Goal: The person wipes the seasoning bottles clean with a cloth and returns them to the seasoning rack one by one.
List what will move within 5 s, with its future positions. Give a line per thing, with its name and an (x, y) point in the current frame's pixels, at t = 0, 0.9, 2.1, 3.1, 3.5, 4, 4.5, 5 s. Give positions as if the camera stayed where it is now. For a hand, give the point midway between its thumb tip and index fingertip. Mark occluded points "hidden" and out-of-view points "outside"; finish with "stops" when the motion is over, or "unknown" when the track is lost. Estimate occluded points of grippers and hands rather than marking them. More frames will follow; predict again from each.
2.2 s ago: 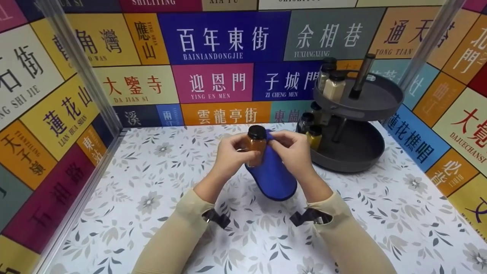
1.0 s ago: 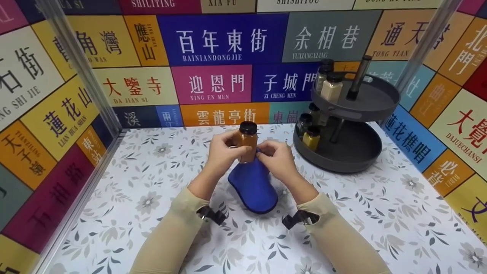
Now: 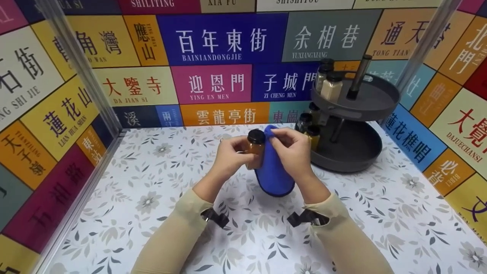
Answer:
brown seasoning bottle with black cap: (256, 149) (252, 147) (252, 146) (245, 164) (246, 165) (249, 152) (256, 155) (256, 152)
blue cleaning cloth: (274, 165) (267, 179) (267, 176) (282, 153) (280, 153) (281, 154) (275, 162) (273, 168)
left hand: (260, 149) (259, 143) (259, 141) (250, 162) (250, 163) (253, 151) (261, 153) (260, 150)
right hand: (273, 131) (267, 141) (269, 141) (297, 119) (294, 121) (291, 123) (276, 129) (273, 134)

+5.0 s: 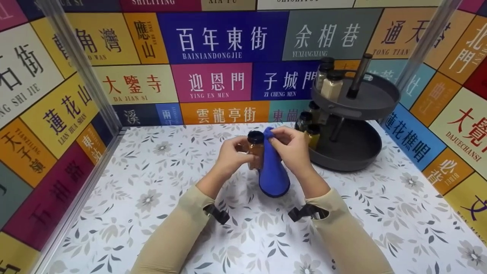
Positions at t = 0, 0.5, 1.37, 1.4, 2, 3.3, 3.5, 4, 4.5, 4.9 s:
blue cleaning cloth: (273, 167) (257, 183) (266, 173) (265, 175) (271, 168) (272, 165) (274, 165) (261, 182) (279, 161) (268, 179)
left hand: (260, 148) (257, 139) (258, 141) (257, 140) (260, 144) (260, 143) (261, 144) (257, 139) (264, 146) (260, 141)
right hand: (273, 133) (265, 146) (268, 137) (267, 138) (274, 133) (274, 130) (275, 129) (265, 145) (279, 126) (267, 140)

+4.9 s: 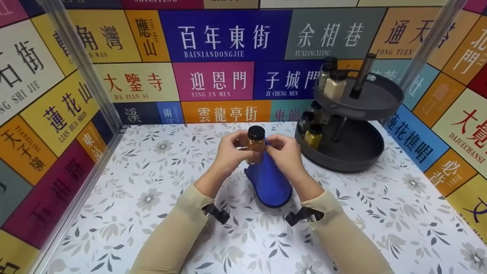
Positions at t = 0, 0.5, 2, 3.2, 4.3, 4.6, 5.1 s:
brown seasoning bottle with black cap: (256, 145) (257, 148) (248, 162) (257, 145) (253, 143) (257, 147) (256, 147)
blue cleaning cloth: (269, 179) (277, 168) (284, 154) (270, 178) (265, 182) (275, 172) (273, 175)
left hand: (262, 141) (264, 144) (251, 158) (262, 138) (259, 136) (262, 140) (261, 140)
right hand: (269, 140) (276, 132) (297, 120) (272, 141) (268, 144) (275, 135) (272, 138)

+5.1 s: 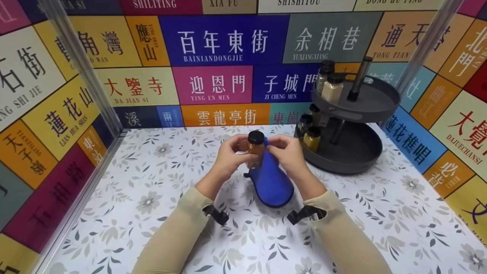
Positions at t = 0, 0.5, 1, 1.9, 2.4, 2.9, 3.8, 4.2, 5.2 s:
brown seasoning bottle with black cap: (255, 150) (255, 149) (256, 148) (257, 151) (255, 149) (258, 153) (259, 152) (252, 163) (252, 161)
blue cleaning cloth: (272, 177) (271, 176) (267, 183) (275, 174) (267, 184) (277, 173) (278, 167) (285, 155) (283, 158)
left hand: (260, 143) (260, 143) (260, 141) (262, 144) (260, 142) (263, 146) (263, 148) (255, 158) (255, 157)
right hand: (271, 141) (272, 139) (268, 144) (274, 137) (269, 145) (276, 134) (280, 132) (300, 121) (295, 124)

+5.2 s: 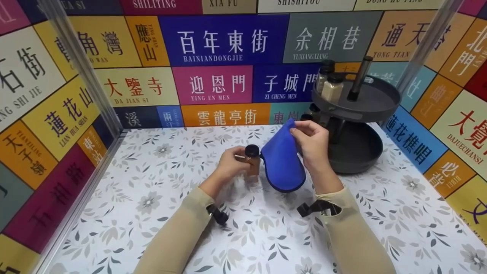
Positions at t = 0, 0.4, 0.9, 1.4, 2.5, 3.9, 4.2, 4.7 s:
brown seasoning bottle with black cap: (252, 161) (256, 153) (255, 152) (256, 150) (256, 150) (260, 153) (259, 153) (255, 147)
blue cleaning cloth: (283, 158) (280, 167) (273, 177) (271, 180) (272, 178) (279, 170) (277, 170) (269, 182)
left hand: (255, 157) (259, 149) (260, 149) (261, 145) (262, 145) (266, 149) (265, 149) (261, 141)
right hand: (296, 124) (284, 130) (272, 137) (271, 141) (272, 140) (279, 133) (277, 133) (269, 142)

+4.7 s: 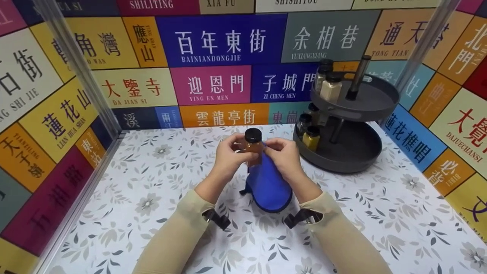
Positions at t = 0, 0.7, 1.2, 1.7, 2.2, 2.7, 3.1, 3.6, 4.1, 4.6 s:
brown seasoning bottle with black cap: (253, 148) (259, 153) (254, 146) (258, 152) (250, 138) (242, 134) stops
blue cleaning cloth: (269, 183) (280, 171) (269, 183) (276, 173) (271, 165) (261, 178) (260, 169) (265, 172) (261, 181) (260, 172)
left hand: (260, 141) (265, 148) (260, 141) (263, 145) (254, 129) (245, 126) stops
right hand: (268, 142) (277, 132) (267, 143) (273, 136) (280, 130) (270, 139) (270, 137) (274, 136) (268, 142) (268, 140)

